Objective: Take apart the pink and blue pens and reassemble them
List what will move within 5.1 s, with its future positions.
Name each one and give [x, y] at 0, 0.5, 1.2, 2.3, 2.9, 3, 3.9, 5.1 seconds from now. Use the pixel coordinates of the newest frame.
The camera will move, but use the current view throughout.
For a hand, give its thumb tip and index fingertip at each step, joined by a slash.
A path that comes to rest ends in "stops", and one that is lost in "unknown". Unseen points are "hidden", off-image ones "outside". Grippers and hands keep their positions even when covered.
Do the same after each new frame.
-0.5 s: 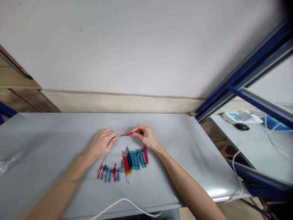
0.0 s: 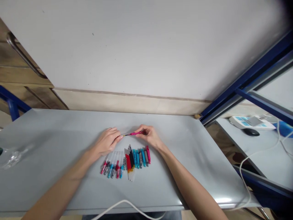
pink pen grip section: [136, 133] [136, 133] [134, 134] [134, 136] hidden hidden hidden [131, 156]
left hand: [122, 136]/[117, 142] [123, 136]/[119, 141] [125, 136]/[128, 135] [122, 136]/[120, 142] [125, 135]/[127, 133] [121, 135]/[129, 131] [116, 132]/[117, 137] [118, 134]/[119, 139]
right hand: [135, 135]/[136, 134] [135, 133]/[134, 131] [133, 134]/[130, 133] [133, 135]/[132, 138] [141, 134]/[132, 135] [140, 134]/[131, 134] [141, 131]/[139, 135] [128, 156]/[125, 164]

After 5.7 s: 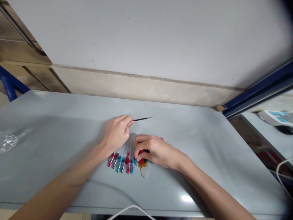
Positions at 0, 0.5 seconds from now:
pink pen grip section: [144, 151] [159, 128]
right hand: [140, 155]/[138, 162] [150, 130]/[149, 134]

